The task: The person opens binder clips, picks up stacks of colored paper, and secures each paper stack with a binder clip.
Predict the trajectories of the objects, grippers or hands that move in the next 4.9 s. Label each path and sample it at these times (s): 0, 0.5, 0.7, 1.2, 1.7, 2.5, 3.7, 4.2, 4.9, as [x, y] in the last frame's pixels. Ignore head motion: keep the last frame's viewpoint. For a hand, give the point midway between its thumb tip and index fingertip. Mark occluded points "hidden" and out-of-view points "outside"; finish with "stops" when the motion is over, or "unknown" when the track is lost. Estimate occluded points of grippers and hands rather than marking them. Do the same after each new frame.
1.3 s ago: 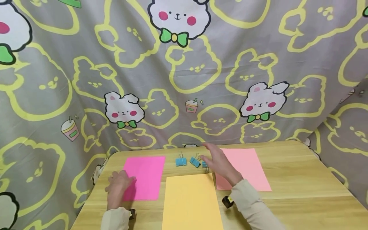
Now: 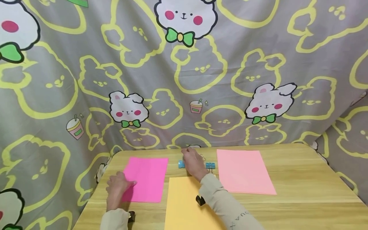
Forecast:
hot pink paper stack: [144, 180] [145, 179] [145, 178] [145, 177] [145, 178] [146, 175] [151, 152] [154, 155] [154, 152]
blue binder clip: [182, 164] [182, 164] [182, 158] [202, 157] [228, 161] [252, 162] [252, 163] [253, 164] [255, 170]
left hand: [128, 182] [127, 180] [127, 179] [127, 179] [127, 176] [129, 172] [142, 163] [145, 162] [145, 161]
right hand: [183, 156] [182, 159] [183, 158] [210, 160] [237, 165] [253, 154] [252, 158] [252, 159] [255, 164]

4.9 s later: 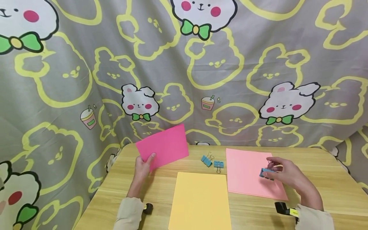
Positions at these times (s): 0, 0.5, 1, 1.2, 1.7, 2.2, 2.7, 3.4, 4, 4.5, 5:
hot pink paper stack: [163, 148] [165, 148] [166, 148] [167, 147] [172, 148] [177, 150] [184, 153] [192, 158] [196, 159] [199, 160] [200, 162]
blue binder clip: [267, 173] [269, 176] [271, 179] [271, 176] [270, 180] [265, 171] [259, 167] [249, 162] [243, 159] [240, 159] [238, 159]
left hand: [154, 156] [154, 155] [154, 153] [155, 151] [161, 152] [166, 153] [171, 155] [180, 158] [184, 159] [186, 160] [188, 160]
right hand: [268, 167] [269, 170] [270, 171] [271, 167] [272, 172] [271, 169] [265, 167] [255, 163] [250, 160] [248, 160] [246, 160]

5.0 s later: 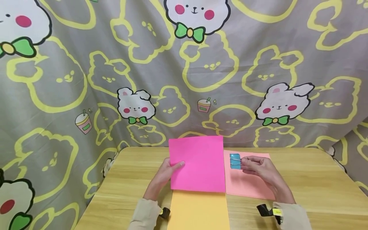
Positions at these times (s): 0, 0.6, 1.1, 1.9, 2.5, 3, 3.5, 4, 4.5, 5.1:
hot pink paper stack: [197, 164] [199, 165] [200, 165] [203, 166] [203, 166] [204, 165] [209, 167] [213, 180] [209, 186] [180, 172]
blue binder clip: [235, 161] [233, 161] [229, 162] [226, 163] [226, 164] [227, 163] [231, 161] [229, 165] [221, 165] [190, 150]
left hand: [185, 163] [187, 164] [188, 165] [190, 166] [190, 165] [191, 165] [187, 163] [188, 172] [196, 168] [167, 159]
right hand: [243, 161] [241, 161] [236, 163] [234, 163] [234, 163] [234, 162] [237, 156] [232, 158] [224, 158] [222, 159]

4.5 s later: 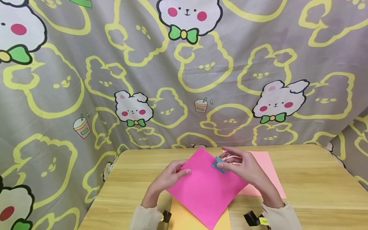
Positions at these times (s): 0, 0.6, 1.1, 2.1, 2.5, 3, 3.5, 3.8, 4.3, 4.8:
hot pink paper stack: [208, 186] [178, 173] [159, 169] [148, 175] [149, 177] stops
blue binder clip: [219, 164] [189, 150] [164, 145] [152, 157] stops
blue binder clip: hidden hidden [204, 163] [202, 163] [202, 163] [207, 161] [227, 166] [239, 168] [252, 171] [256, 168]
left hand: [194, 168] [165, 160] [143, 158] [133, 168] [134, 172] [132, 174] [132, 176] [133, 175] [136, 173] [154, 167]
right hand: [221, 157] [220, 158] [214, 163] [205, 157] [203, 159] [208, 156] [230, 162] [243, 166] [256, 170] [260, 168]

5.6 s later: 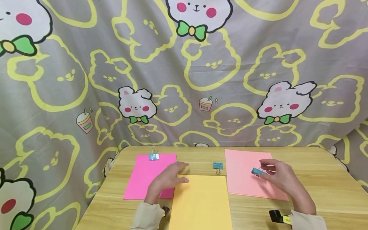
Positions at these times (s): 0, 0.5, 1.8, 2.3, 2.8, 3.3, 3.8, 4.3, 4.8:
yellow paper stack: [201, 204] [201, 204] [202, 206] [203, 201] [199, 163] [193, 162] [193, 162] [193, 159] [196, 162]
left hand: [188, 174] [199, 185] [200, 190] [197, 184] [183, 162] [181, 162] [182, 166] stops

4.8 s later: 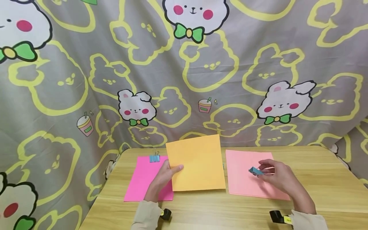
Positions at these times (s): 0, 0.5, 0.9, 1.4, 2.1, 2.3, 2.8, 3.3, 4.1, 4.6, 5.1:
yellow paper stack: [196, 164] [199, 167] [200, 167] [202, 170] [203, 169] [204, 169] [206, 170] [207, 170] [207, 170] [209, 170] [211, 170]
blue binder clip: [256, 171] [255, 170] [255, 166] [250, 165] [249, 163] [248, 163] [245, 163] [241, 163] [237, 165] stops
left hand: [184, 166] [187, 166] [188, 167] [190, 168] [191, 168] [191, 168] [193, 169] [194, 168] [193, 169] [196, 169] [198, 170]
right hand: [260, 171] [259, 172] [259, 169] [257, 164] [258, 161] [257, 161] [253, 162] [249, 162] [246, 163] stops

